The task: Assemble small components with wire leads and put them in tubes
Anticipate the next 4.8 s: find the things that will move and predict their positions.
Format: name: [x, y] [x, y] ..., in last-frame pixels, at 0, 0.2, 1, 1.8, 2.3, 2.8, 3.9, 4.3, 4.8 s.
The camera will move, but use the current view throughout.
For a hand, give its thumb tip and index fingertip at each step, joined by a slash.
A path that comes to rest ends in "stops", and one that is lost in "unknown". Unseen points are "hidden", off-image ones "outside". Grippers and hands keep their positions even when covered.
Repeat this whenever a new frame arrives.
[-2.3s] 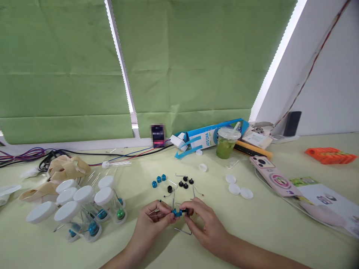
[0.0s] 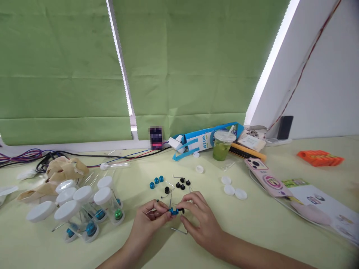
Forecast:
blue component with wire leads: [173, 211] [174, 212] [177, 227] [177, 252] [176, 252] [176, 255] [175, 248] stops
black threaded knob: [182, 210] [182, 211] [186, 223] [187, 240] [186, 242] [185, 240] stops
left hand: [172, 213]/[166, 216] [171, 214]/[166, 216] [174, 229]/[168, 230] [176, 254]/[168, 254] [173, 254]/[168, 253] [174, 257]/[167, 256] [171, 252]/[165, 252] stops
right hand: [186, 216]/[176, 209] [187, 216]/[177, 209] [189, 229]/[180, 224] [192, 246]/[181, 242] [190, 246]/[180, 244] [188, 245]/[179, 241] [189, 249]/[179, 240] stops

